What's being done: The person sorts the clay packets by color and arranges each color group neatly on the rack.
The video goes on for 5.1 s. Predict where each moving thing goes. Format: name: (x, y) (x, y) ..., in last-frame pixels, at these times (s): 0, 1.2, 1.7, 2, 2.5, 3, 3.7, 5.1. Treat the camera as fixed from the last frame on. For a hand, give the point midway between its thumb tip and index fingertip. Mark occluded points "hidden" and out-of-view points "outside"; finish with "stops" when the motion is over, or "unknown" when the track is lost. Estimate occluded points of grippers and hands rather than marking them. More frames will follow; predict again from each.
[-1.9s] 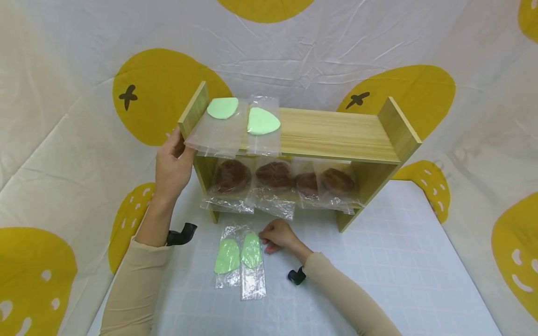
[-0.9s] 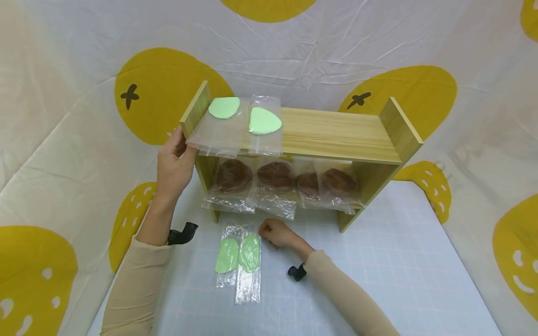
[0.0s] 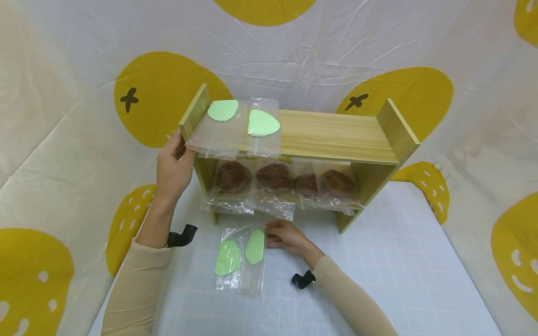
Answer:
narrow clear packet of green clay: (254, 259) (256, 256) (265, 256) (270, 256) (272, 262) (277, 262) (295, 236) (305, 119)
right hand: (264, 232) (264, 246) (271, 244) (274, 244) (276, 250) (281, 250) (301, 223) (319, 105)

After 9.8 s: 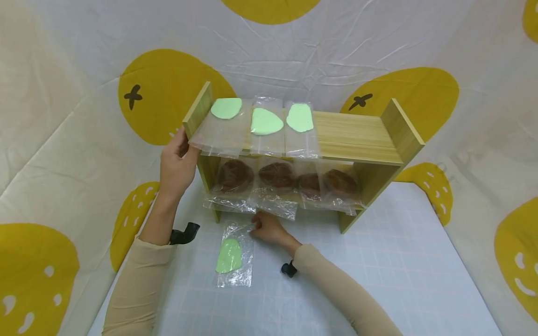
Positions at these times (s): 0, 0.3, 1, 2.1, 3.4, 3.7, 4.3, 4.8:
wide clear packet of green clay: (235, 255) (235, 255) (235, 253) (239, 251) (242, 250) (246, 252) (251, 260) (264, 250)
right hand: (250, 230) (250, 231) (250, 232) (247, 238) (249, 245) (253, 246) (256, 252) (273, 243)

